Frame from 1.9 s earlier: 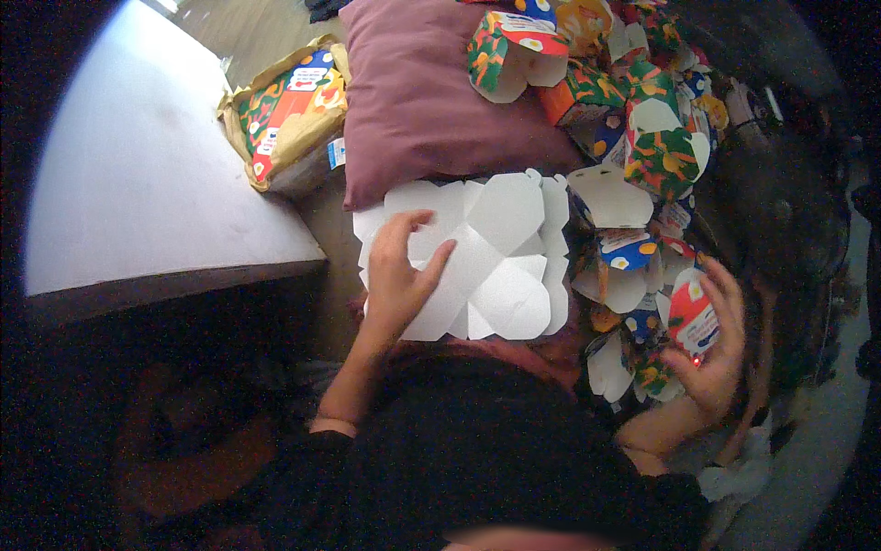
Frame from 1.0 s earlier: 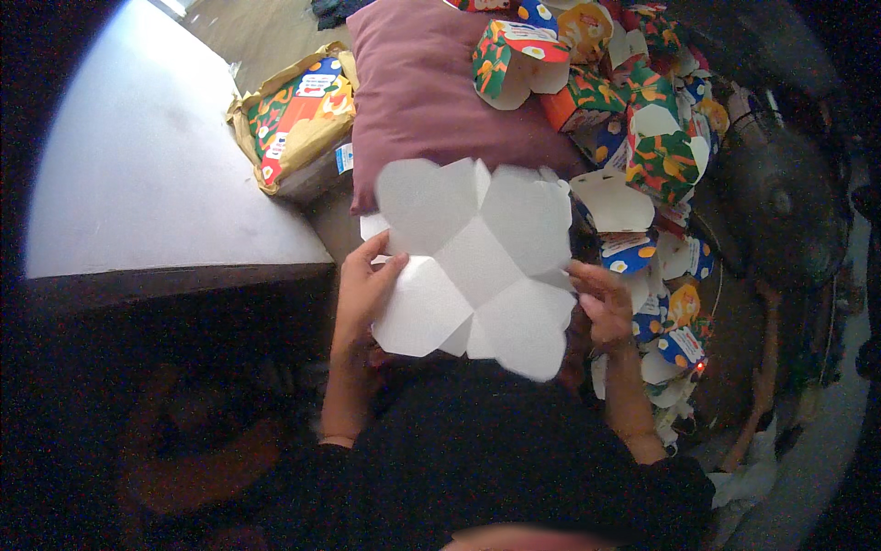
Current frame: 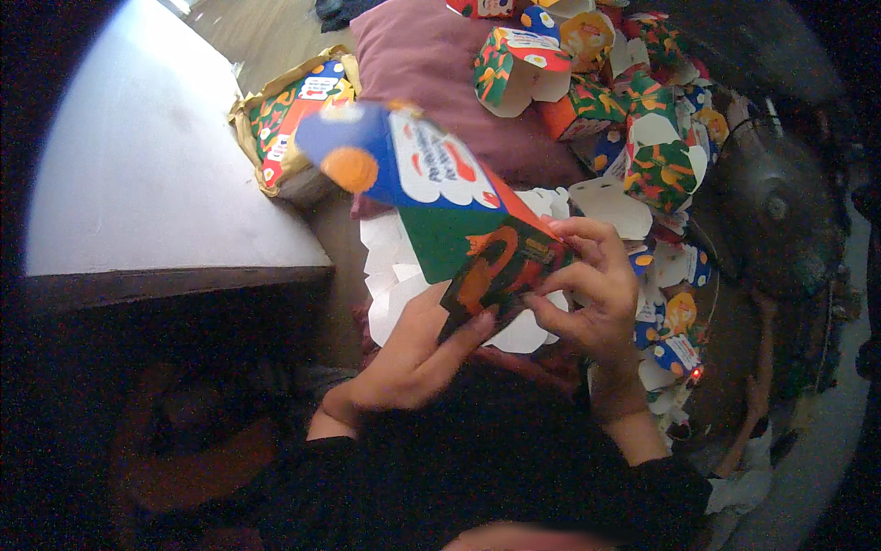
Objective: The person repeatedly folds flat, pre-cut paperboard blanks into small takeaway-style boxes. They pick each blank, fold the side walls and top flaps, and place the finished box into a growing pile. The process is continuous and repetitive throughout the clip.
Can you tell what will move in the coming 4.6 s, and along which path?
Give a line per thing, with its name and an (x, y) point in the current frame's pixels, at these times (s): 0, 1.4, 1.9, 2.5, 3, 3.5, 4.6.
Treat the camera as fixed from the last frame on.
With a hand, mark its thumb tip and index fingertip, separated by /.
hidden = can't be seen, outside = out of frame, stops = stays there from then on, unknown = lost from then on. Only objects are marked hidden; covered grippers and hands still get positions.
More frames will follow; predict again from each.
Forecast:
colorful paperboard box blank: (475, 234) (515, 279) (516, 322) (504, 303) (486, 279) (481, 251) (499, 295)
left hand: (484, 315)/(503, 279) (510, 370)/(531, 281) (516, 337)/(529, 301) (473, 350)/(498, 245) (523, 322)/(514, 280) (429, 278)/(500, 232) (502, 324)/(502, 274)
right hand: (527, 298)/(540, 285) (574, 251)/(565, 229) (578, 306)/(557, 281) (576, 301)/(555, 273) (547, 331)/(534, 246) (529, 312)/(545, 287) (525, 314)/(546, 226)

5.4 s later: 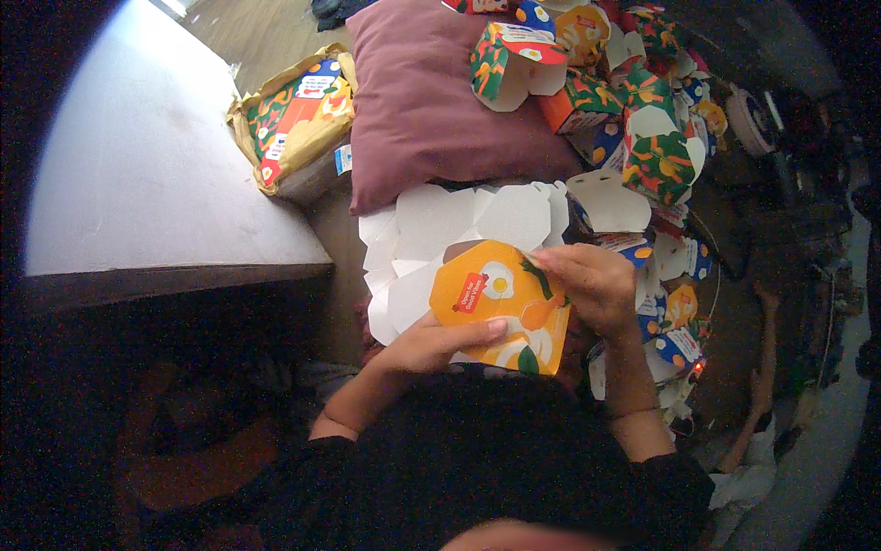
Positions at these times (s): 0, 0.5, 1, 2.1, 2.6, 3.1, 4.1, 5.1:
colorful paperboard box blank: (504, 306) (512, 313) (536, 345) (711, 384) stops
colorful paperboard box blank: (464, 256) (464, 256) (464, 256) (472, 269) (470, 294) (461, 234) (496, 309) (499, 293)
left hand: (505, 320)/(513, 300) (516, 344)/(525, 301) (523, 394)/(551, 339) (443, 277)/(428, 247) (364, 229)/(480, 235) (472, 283)/(482, 249) (495, 329)/(501, 285) (387, 249)/(532, 253)
right hand: (552, 272)/(539, 257) (556, 312)/(547, 282) (571, 384)/(529, 289) (542, 303)/(528, 286) (543, 321)/(544, 292) (522, 281)/(535, 278) (557, 264)/(545, 241) (585, 307)/(562, 279)

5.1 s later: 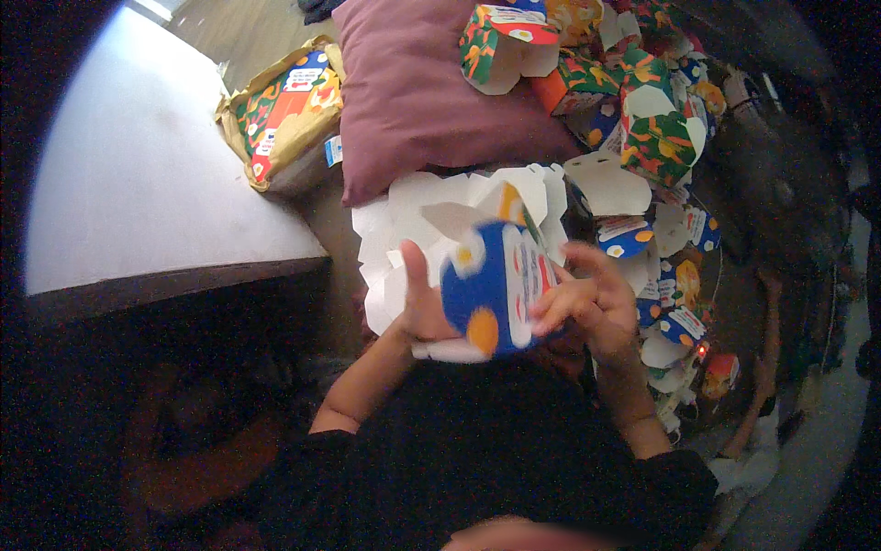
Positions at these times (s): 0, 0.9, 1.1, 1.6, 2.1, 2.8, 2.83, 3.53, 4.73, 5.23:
colorful paperboard box blank: (496, 282) (475, 253) (473, 262) (493, 309) (516, 311) (519, 328) (523, 332) (673, 257) stops
colorful paperboard box blank: (462, 244) (462, 244) (462, 244) (462, 244) (462, 244) (462, 244) (462, 244) (466, 252) (431, 273) (443, 252)
left hand: (378, 241)/(528, 239) (480, 289)/(483, 262) (474, 296)/(477, 250) (501, 342)/(515, 324) (506, 311)/(514, 280) (523, 339)/(528, 300) (531, 348)/(539, 309) (417, 244)/(386, 235) (341, 262)/(445, 234) (445, 285)/(455, 248)
right hand: (584, 295)/(560, 266) (520, 297)/(539, 285) (519, 314)/(537, 282) (527, 332)/(513, 262) (569, 278)/(550, 262) (559, 322)/(538, 279) (561, 334)/(540, 278) (572, 263)/(586, 235) (515, 331)/(514, 308) (511, 305)/(531, 295)

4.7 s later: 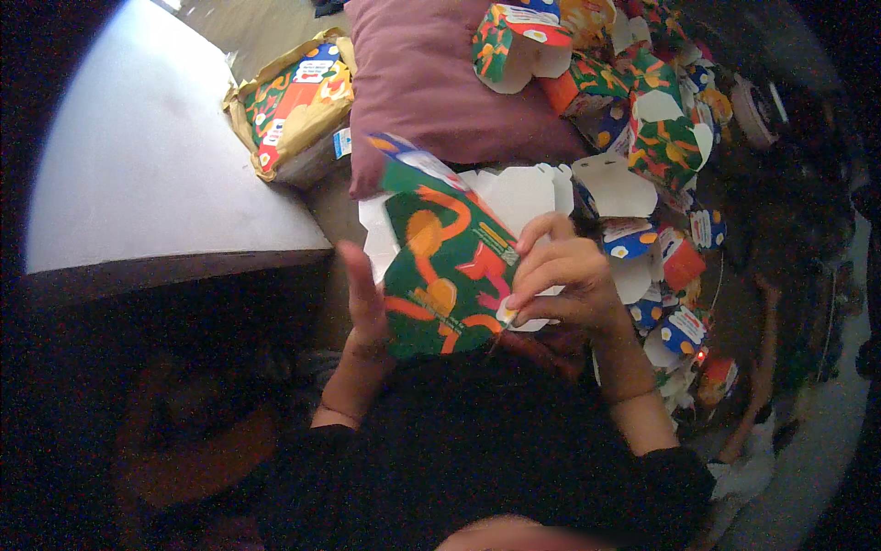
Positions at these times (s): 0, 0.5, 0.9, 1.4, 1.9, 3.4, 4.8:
colorful paperboard box blank: (447, 262) (460, 241) (472, 273) (515, 301) (514, 300) (468, 239) (513, 320)
left hand: (352, 250)/(456, 227) (457, 276)/(467, 241) (469, 305)/(485, 269) (502, 309)/(522, 247) (495, 284)/(510, 264) (466, 273)/(479, 239) (485, 316)/(507, 279)
right hand: (524, 325)/(523, 302) (520, 299)/(540, 290) (524, 312)/(535, 241) (551, 248)/(539, 224) (560, 279)/(547, 267) (512, 289)/(521, 265) (537, 277)/(517, 258)

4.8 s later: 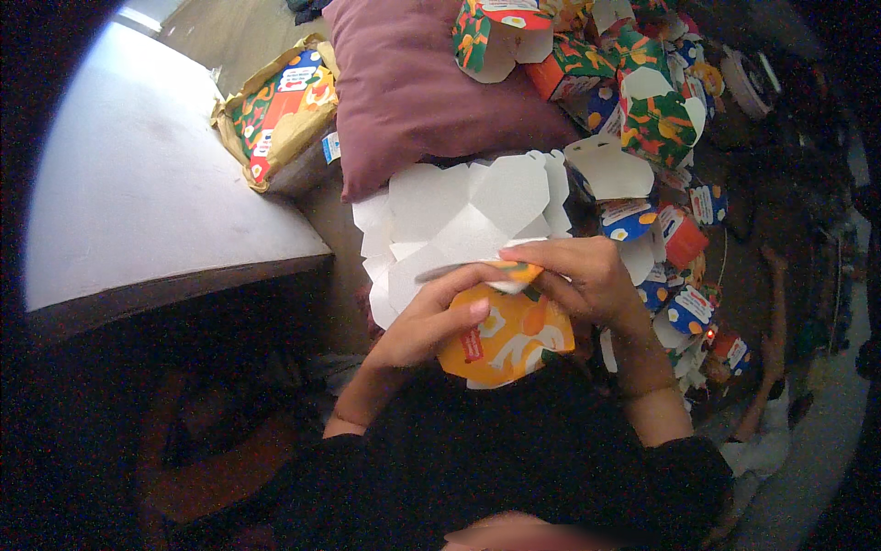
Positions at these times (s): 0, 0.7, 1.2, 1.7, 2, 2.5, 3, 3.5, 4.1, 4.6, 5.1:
colorful paperboard box blank: (501, 317) (517, 305) (530, 317) (664, 316) (635, 308) stops
colorful paperboard box blank: (465, 231) (465, 231) (465, 231) (465, 231) (468, 240) (465, 248) (457, 288) (444, 232) (449, 284) (498, 314) (500, 310)
left hand: (481, 311)/(503, 272) (499, 305)/(509, 269) (536, 349)/(548, 293) (423, 232)/(389, 210) (428, 236)/(391, 220) (430, 258)/(394, 219) (408, 243)/(451, 229) (470, 289)/(484, 269) (459, 306)/(475, 276) (495, 318)/(518, 271) (500, 301)/(508, 277)
right hand: (533, 267)/(511, 250) (557, 293)/(539, 262) (559, 338)/(547, 254) (661, 339)/(676, 283) (537, 249)/(560, 224) (543, 272)/(525, 259) (534, 286)/(534, 232) (521, 292)/(545, 282) (517, 335)/(532, 253) (547, 285)/(533, 257) (564, 290)/(548, 271)

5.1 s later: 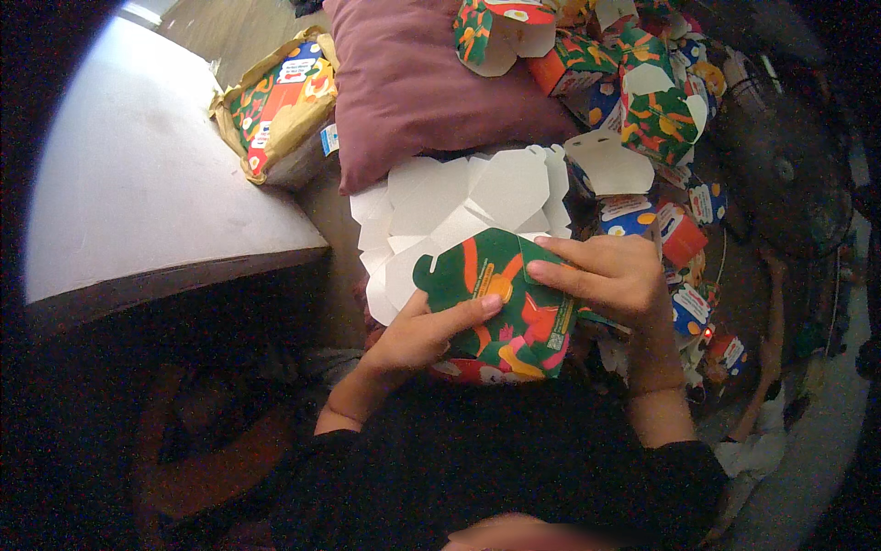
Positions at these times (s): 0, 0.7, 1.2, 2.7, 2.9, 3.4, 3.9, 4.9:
colorful paperboard box blank: (498, 303) (488, 266) (458, 245) (479, 272) (485, 271) (509, 299) (499, 277) (501, 293)
left hand: (498, 295)/(506, 271) (430, 258)/(508, 218) (426, 246)/(460, 223) (472, 294)/(444, 225) (470, 297)/(456, 248) (481, 308)/(496, 274) (486, 282)/(485, 248) (508, 321)/(508, 252)
right hand: (562, 285)/(547, 265) (559, 270)/(549, 233) (518, 324)/(514, 300) (548, 315)/(556, 174) (527, 313)/(535, 183) (532, 266)/(516, 242) (545, 248)/(529, 226) (554, 289)/(538, 249)

